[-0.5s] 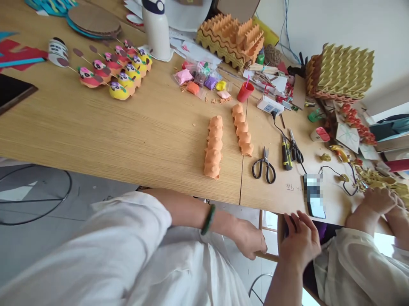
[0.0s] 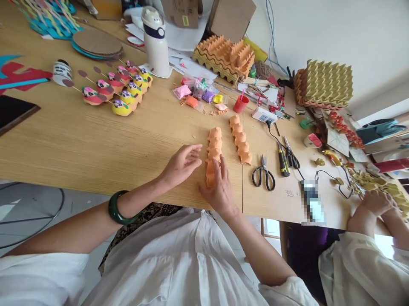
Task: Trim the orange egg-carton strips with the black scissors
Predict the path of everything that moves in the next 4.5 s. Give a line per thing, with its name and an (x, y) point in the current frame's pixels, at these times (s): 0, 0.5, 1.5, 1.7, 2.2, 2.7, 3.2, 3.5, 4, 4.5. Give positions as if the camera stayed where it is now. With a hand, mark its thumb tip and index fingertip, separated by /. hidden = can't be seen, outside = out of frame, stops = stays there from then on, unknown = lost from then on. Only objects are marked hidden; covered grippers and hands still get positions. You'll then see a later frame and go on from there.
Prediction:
orange egg-carton strip: (213, 156) (193, 133) (147, 98) (142, 94) (147, 97) (152, 100) (169, 112) (174, 120) (185, 131) (186, 130)
left hand: (202, 160)/(203, 147) (202, 128)/(200, 131) (137, 83)/(154, 79) (131, 79)/(148, 76) (140, 83)/(147, 79) (148, 86)/(158, 78) (167, 107)/(177, 103) (174, 112)/(185, 111) (188, 124)/(194, 124) (189, 119)/(197, 120)
right hand: (202, 181)/(212, 157) (201, 174)/(213, 148) (161, 156)/(152, 141) (177, 124)/(172, 111) (159, 108)/(162, 98) (202, 200)/(185, 184) (210, 113)/(206, 112) (208, 148)/(203, 133) (213, 117)/(210, 116) (232, 101)/(220, 104)

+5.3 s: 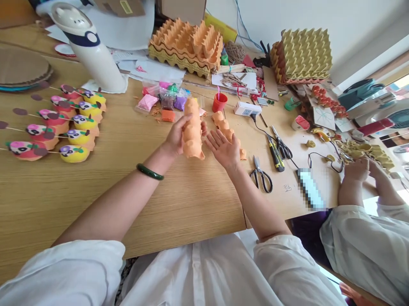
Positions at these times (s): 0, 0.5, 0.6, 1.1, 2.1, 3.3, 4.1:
orange egg-carton strip: (192, 128) (198, 139) (196, 140) (187, 149) (165, 152) hidden (178, 102)
black scissors: (259, 174) (259, 174) (259, 174) (266, 182) (225, 139) (227, 135) (257, 138)
left hand: (196, 117)/(204, 121) (204, 130)/(206, 135) (203, 134)/(203, 137) (196, 141)/(196, 143) (176, 154)/(172, 148) unknown
right hand: (232, 132)/(218, 130) (241, 155)/(235, 156) (252, 169)/(251, 168) (261, 183)/(267, 172) (221, 146)/(210, 146) (216, 148)/(207, 145) (233, 152)/(228, 143)

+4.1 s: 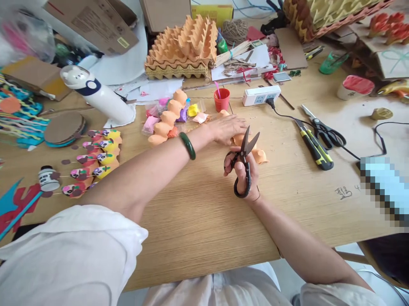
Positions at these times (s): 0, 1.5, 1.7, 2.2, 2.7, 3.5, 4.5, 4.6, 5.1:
orange egg-carton strip: (242, 139) (200, 175) (194, 174) (169, 166) (174, 167) (157, 163) (148, 162) stops
black scissors: (242, 160) (218, 172) (211, 172) (192, 169) (201, 177) (210, 169) (204, 178) stops
left hand: (233, 143)/(248, 136) (196, 167)/(203, 165) (189, 169)/(195, 168) (174, 166)/(172, 164) (178, 168)/(180, 164) (176, 169)/(176, 161) (170, 173)/(164, 159) stops
right hand: (237, 163)/(231, 151) (204, 179)/(210, 164) (206, 176)/(209, 162) (210, 170)/(212, 158) (200, 185)/(204, 168) (211, 173)/(216, 157) (211, 180)/(209, 171) (211, 179)/(209, 171) (210, 183)/(208, 173)

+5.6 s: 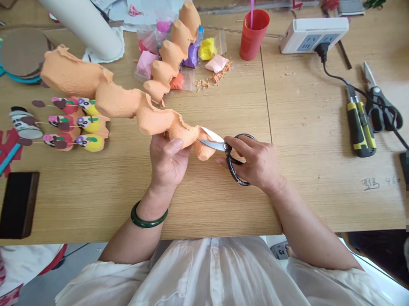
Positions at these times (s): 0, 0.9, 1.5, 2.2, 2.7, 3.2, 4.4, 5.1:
orange egg-carton strip: (151, 116) (151, 116) (150, 118) (151, 117) (151, 117) (157, 119) (162, 120) (163, 119)
black scissors: (229, 150) (235, 143) (229, 149) (227, 151) (232, 146) (227, 152) (232, 152) (233, 156)
left hand: (182, 137)/(175, 118) (182, 136)/(174, 118) (184, 138)/(173, 119) (184, 140)/(173, 123) (183, 139)/(173, 123) (184, 142)/(178, 123) (167, 122)/(175, 121) (171, 125)/(176, 118)
right hand: (222, 153)/(223, 143) (217, 153)/(227, 139) (221, 153)/(223, 143) (218, 153)/(225, 147) (215, 153)/(226, 138) (209, 162)/(219, 146) (221, 146)/(222, 161) (214, 163)/(220, 167)

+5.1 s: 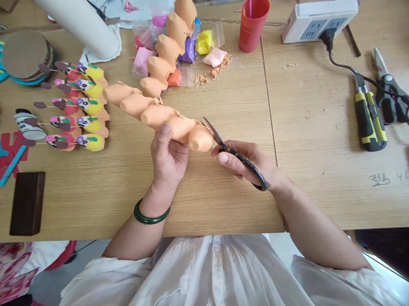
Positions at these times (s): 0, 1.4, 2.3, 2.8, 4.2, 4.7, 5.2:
orange egg-carton strip: (159, 116) (155, 114) (147, 110) (150, 113) (175, 123) (168, 119) (211, 131)
black scissors: (231, 152) (228, 154) (227, 155) (227, 151) (247, 135) (248, 137) hidden
left hand: (167, 122)/(172, 115) (168, 123)/(172, 116) (168, 132)/(168, 118) (177, 135)/(171, 116) (182, 129)/(185, 114) (199, 139)/(179, 114) (202, 152)/(207, 161)
right hand: (211, 160)/(219, 164) (207, 163)/(221, 157) (211, 160)/(226, 154) (209, 159)/(223, 148) (223, 149)/(225, 131) (233, 134)/(230, 130) unknown

